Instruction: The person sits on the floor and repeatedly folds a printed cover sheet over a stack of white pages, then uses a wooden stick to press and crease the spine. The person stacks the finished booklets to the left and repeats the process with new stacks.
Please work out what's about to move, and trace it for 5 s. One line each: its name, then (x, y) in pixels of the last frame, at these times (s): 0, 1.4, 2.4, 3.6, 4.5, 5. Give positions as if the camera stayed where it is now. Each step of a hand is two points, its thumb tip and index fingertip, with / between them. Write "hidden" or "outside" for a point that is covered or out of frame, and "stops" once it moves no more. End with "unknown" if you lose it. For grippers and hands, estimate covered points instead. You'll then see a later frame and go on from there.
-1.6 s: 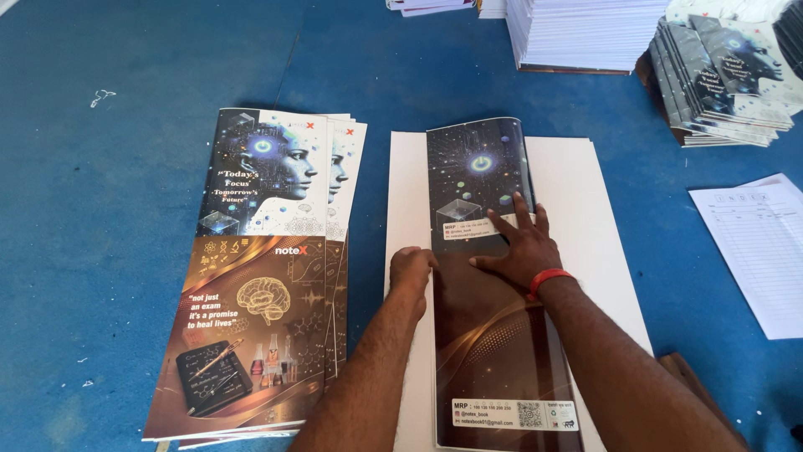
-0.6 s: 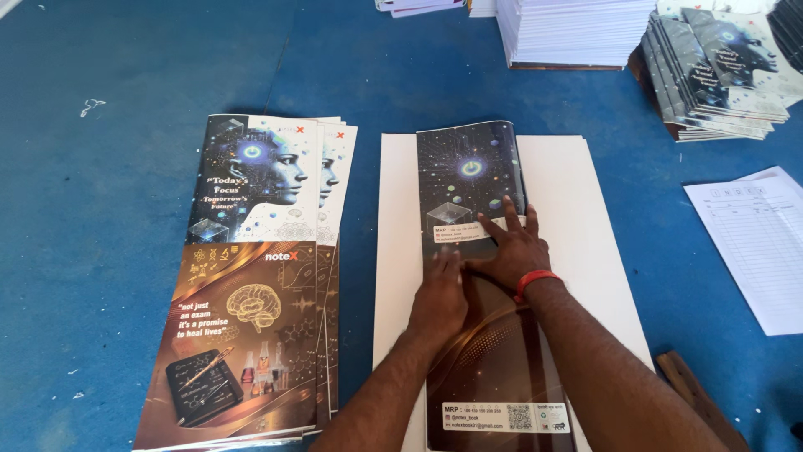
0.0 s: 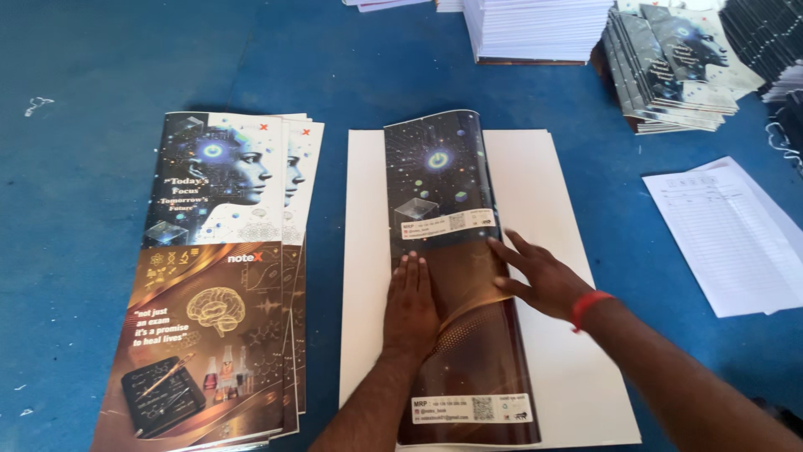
flat brown wooden stick: hidden (519, 240) (531, 259) (548, 323) (554, 397) (553, 432)
left hand: (426, 295)/(419, 258) (444, 292)/(438, 258) (444, 296)/(439, 264) stops
right hand: (499, 284)/(495, 241) (494, 259)/(483, 235) (525, 270)/(502, 251) (539, 331)/(516, 311) (545, 402)/(519, 376) (542, 423)/(530, 422)

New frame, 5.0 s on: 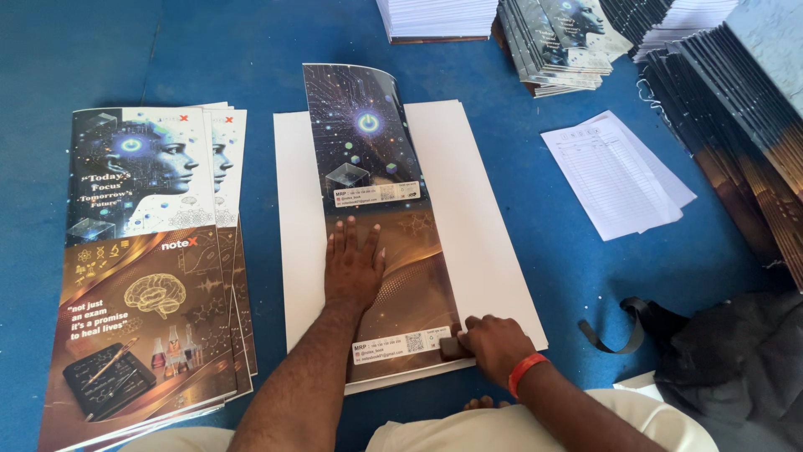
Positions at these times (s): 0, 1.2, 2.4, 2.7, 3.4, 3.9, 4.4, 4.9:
folded booklet with blue and brown printed cover: (383, 218) (353, 245) stops
flat brown wooden stick: (484, 343) (445, 274) (424, 191) (421, 177) (414, 156) (409, 142) (410, 132) (420, 133)
left hand: (383, 251)/(375, 224) (365, 277)/(357, 246) (365, 274)/(356, 242) stops
right hand: (478, 342)/(470, 344) (431, 278)/(431, 274) (409, 193)/(409, 189) (407, 179)/(409, 176) (402, 158)/(401, 155) (399, 146)/(398, 141) (397, 133)/(401, 131) (407, 129)/(419, 126)

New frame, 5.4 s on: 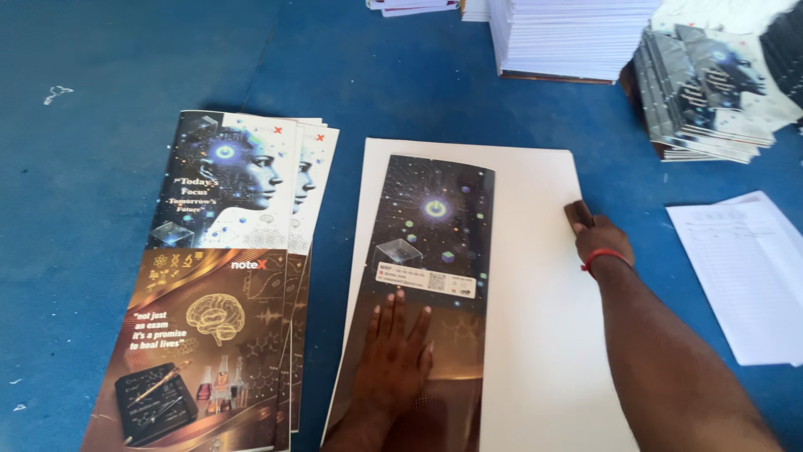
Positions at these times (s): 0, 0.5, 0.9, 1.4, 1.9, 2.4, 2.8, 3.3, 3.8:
folded booklet with blue and brown printed cover: (423, 308) (424, 308) (418, 315) (426, 331) (476, 352) (515, 325) (532, 297) (496, 303) (490, 297)
flat brown wooden stick: (592, 239) (667, 337) (671, 373) (686, 378) stops
left hand: (428, 345)/(424, 305) (428, 343)/(425, 304) (430, 356)/(425, 319) outside/(462, 428) outside/(507, 416) outside/(483, 384) (474, 446)/(466, 419) (445, 399)/(443, 389) (419, 390)/(422, 372)
right hand: (577, 224)/(589, 221) (652, 319)/(669, 313) (635, 380)/(647, 329) (551, 410)/(558, 373) (521, 402)/(522, 392) (562, 393)/(540, 392) (557, 392)/(578, 383) (538, 413)/(538, 406) (547, 401)/(546, 374)

